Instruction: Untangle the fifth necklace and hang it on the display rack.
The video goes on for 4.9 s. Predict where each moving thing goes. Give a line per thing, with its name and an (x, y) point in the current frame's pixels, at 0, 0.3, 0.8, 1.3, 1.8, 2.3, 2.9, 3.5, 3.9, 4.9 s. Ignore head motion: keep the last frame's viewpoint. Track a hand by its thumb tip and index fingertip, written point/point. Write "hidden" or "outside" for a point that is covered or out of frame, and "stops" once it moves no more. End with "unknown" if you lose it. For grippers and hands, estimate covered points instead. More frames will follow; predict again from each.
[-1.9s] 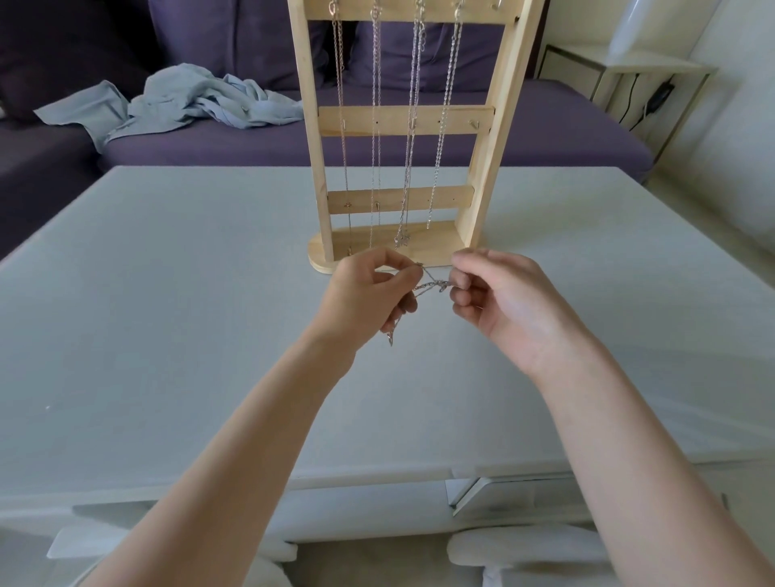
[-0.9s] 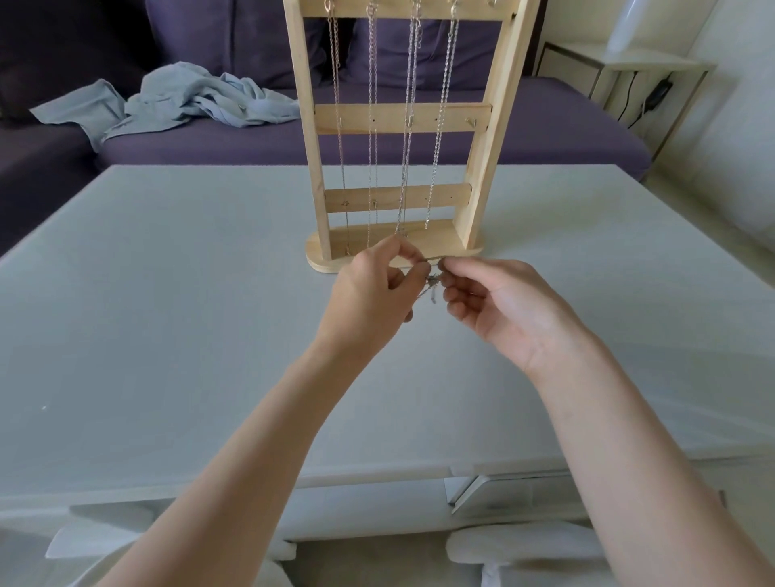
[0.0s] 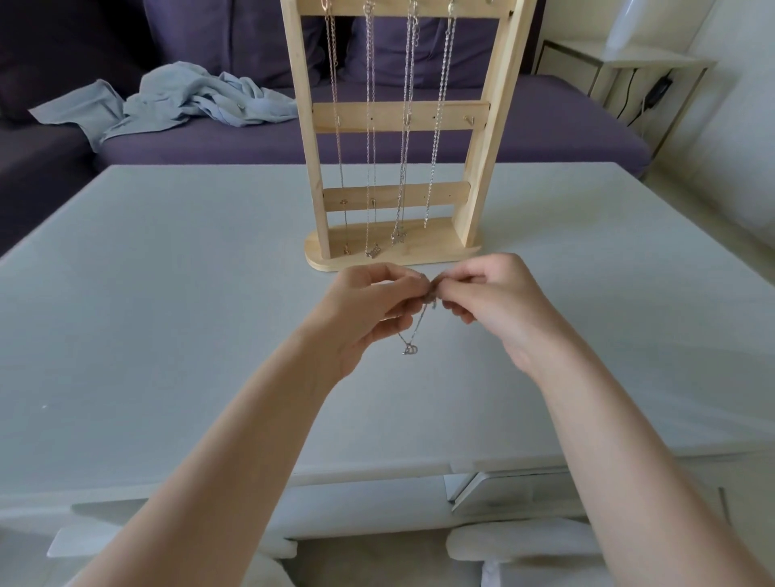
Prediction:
silver necklace with heart pendant: (425, 307) (438, 311) (422, 290) (424, 302) (397, 310) (423, 306) (414, 325) (422, 338) (423, 314) (447, 319)
left hand: (431, 284)/(429, 288) (440, 301)/(445, 294) (421, 274)/(414, 264) (424, 282)/(418, 263) (409, 292)/(410, 274) (424, 287)/(424, 271) (412, 306)/(416, 295) (428, 329)/(431, 300) (430, 285)/(430, 274) (447, 321)/(448, 305)
right hand: (440, 291)/(430, 295) (460, 269)/(456, 263) (436, 286)/(418, 288) (423, 286)/(425, 287) (434, 272)/(435, 279) (421, 297)/(421, 305) (414, 314)/(418, 320) (426, 322)/(429, 332) (429, 303)/(424, 308) (446, 314)/(453, 316)

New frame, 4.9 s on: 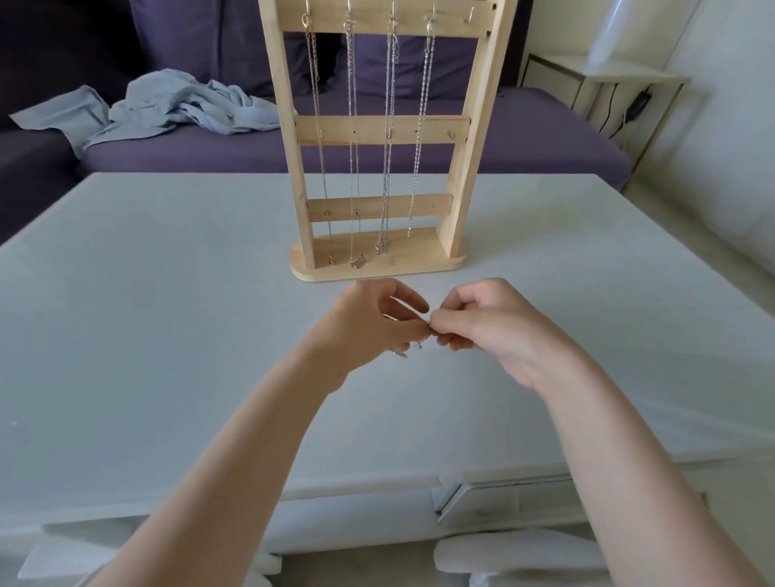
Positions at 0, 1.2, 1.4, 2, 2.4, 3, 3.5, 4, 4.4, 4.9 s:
silver necklace with heart pendant: (427, 329) (419, 333) (420, 331) (409, 304) (389, 300) (392, 289) (397, 284) (386, 280) (382, 287) (401, 286)
left hand: (428, 332)/(429, 316) (421, 342)/(425, 345) (402, 318)/(410, 318) (408, 287)/(404, 278) (385, 275)/(382, 260) (382, 256)/(383, 257) (385, 264)/(392, 262) (376, 256)/(378, 259) (372, 255)/(377, 259) (384, 272)/(394, 281)
right hand: (427, 324)/(433, 327) (437, 311)/(435, 310) (427, 318)/(424, 313) (417, 271)/(417, 280) (399, 289)/(395, 294) (401, 267)/(399, 276) (407, 263)/(413, 274) (399, 265)/(399, 276) (394, 288)/(382, 290) (410, 282)/(417, 286)

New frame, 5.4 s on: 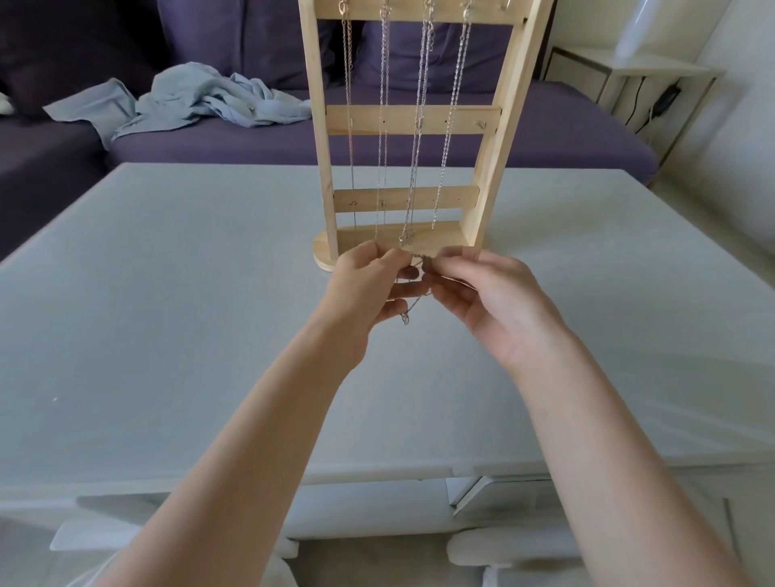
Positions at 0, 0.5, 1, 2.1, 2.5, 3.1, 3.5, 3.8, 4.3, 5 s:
silver necklace with heart pendant: (418, 281) (419, 280) (424, 300) (436, 283) (433, 277) (444, 289) (431, 301) (442, 296) (416, 280) (437, 272)
left hand: (408, 254)/(415, 256) (426, 245)/(424, 252) (428, 279)/(423, 264) (421, 251)/(425, 258) (425, 240)/(430, 252) (454, 262)/(454, 269) (437, 268)/(436, 274) (451, 271)/(450, 281) (415, 239)/(411, 242) (432, 257)/(422, 247)
right hand: (429, 266)/(436, 256) (430, 270)/(425, 268) (429, 278)/(423, 291) (438, 256)/(436, 258) (439, 255)/(442, 264) (450, 257)/(446, 273) (436, 264)/(434, 272) (442, 253)/(448, 269) (414, 258)/(421, 272) (453, 234)/(458, 236)

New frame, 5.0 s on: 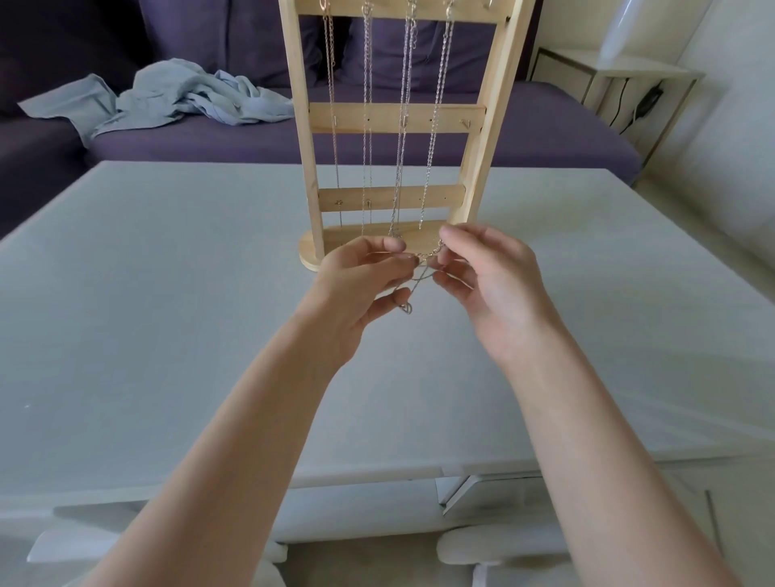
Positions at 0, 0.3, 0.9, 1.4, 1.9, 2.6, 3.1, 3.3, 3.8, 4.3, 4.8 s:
silver necklace with heart pendant: (423, 271) (423, 274) (412, 267) (426, 275) (412, 284) (405, 285) (414, 289) (417, 286) (425, 291) (417, 340) (413, 348)
left hand: (417, 257)/(407, 246) (418, 249)/(406, 240) (395, 253)/(403, 247) (427, 247)/(437, 254) (422, 263)/(412, 244) (409, 259)/(410, 251) (412, 263)/(416, 243) (413, 267)/(415, 248) (428, 275)/(431, 284) (420, 310)/(426, 310) (424, 314)/(431, 317)
right hand: (438, 233)/(443, 235) (437, 254)/(438, 252) (420, 244)/(425, 244) (431, 251)/(445, 233) (422, 255)/(437, 235) (410, 263)/(427, 235) (415, 269)/(431, 240) (421, 271)/(437, 241) (432, 273)/(444, 246) (435, 319)/(426, 320) (428, 304)/(429, 310)

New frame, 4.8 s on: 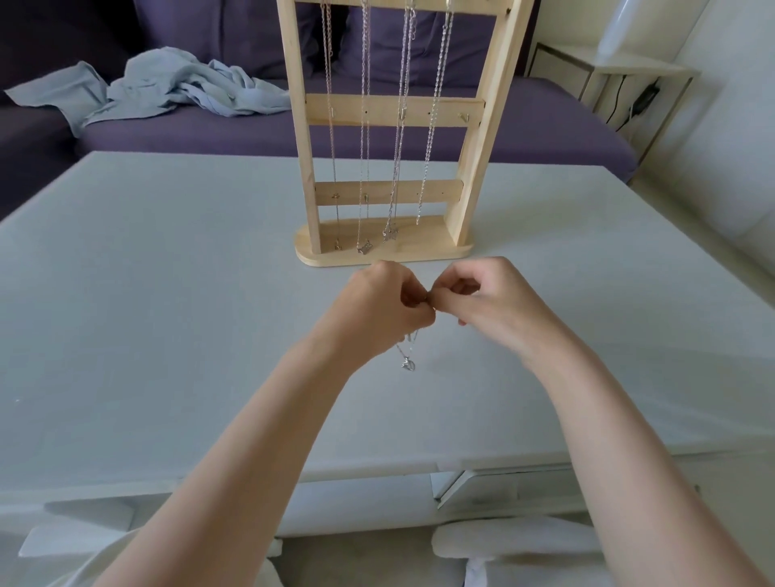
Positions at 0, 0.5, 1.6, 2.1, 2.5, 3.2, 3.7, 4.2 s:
silver necklace with heart pendant: (409, 343) (403, 299) (421, 277) (429, 283) (422, 281) (408, 279) (409, 272) (431, 307)
left hand: (420, 309)/(427, 312) (411, 279)/(418, 285) (414, 236)/(413, 245) (424, 244)/(423, 257) (415, 241)/(418, 248) (399, 235)/(401, 243) (403, 228)/(405, 233) (435, 286)/(431, 285)
right hand: (424, 299)/(426, 305) (425, 282)/(406, 286) (428, 255)/(435, 264) (429, 246)/(434, 254) (427, 248)/(438, 256) (406, 247)/(412, 252) (406, 283)/(404, 286) (440, 270)/(440, 273)

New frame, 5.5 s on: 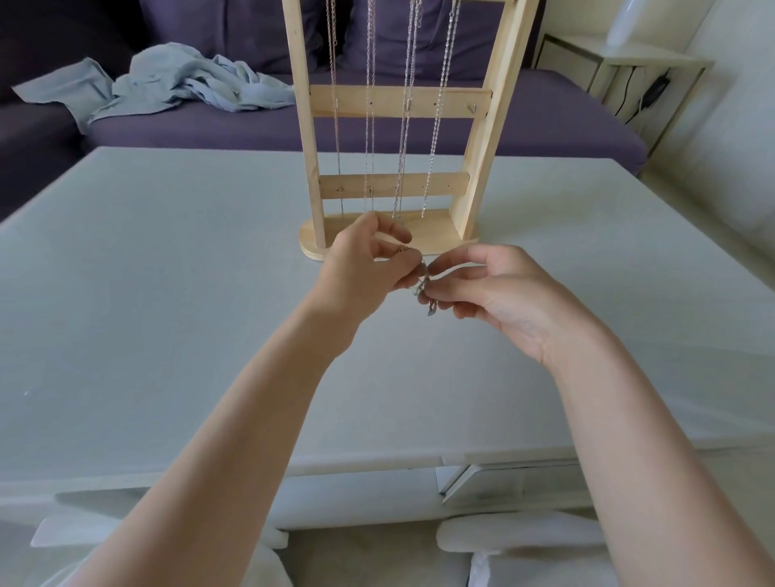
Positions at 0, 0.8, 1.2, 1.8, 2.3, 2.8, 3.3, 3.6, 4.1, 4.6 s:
silver necklace with heart pendant: (424, 287) (440, 282) (427, 296) (432, 296) (428, 290) (430, 309) (431, 277) (428, 294) stops
left hand: (414, 256)/(409, 243) (425, 275)/(433, 276) (428, 280)/(426, 282) (413, 280)/(419, 283) (411, 269)/(414, 267) (449, 282)/(445, 294) (427, 259)/(428, 264) (445, 278)/(435, 261) (431, 268)/(422, 269) (413, 262)/(407, 248)
right hand: (421, 292)/(426, 276) (435, 261)/(435, 267) (438, 292)/(434, 283) (435, 283)/(425, 287) (434, 282)/(431, 283) (438, 273)/(441, 265) (444, 263)/(453, 245) (437, 278)/(443, 255) (431, 288)/(442, 260) (448, 282)/(446, 294)

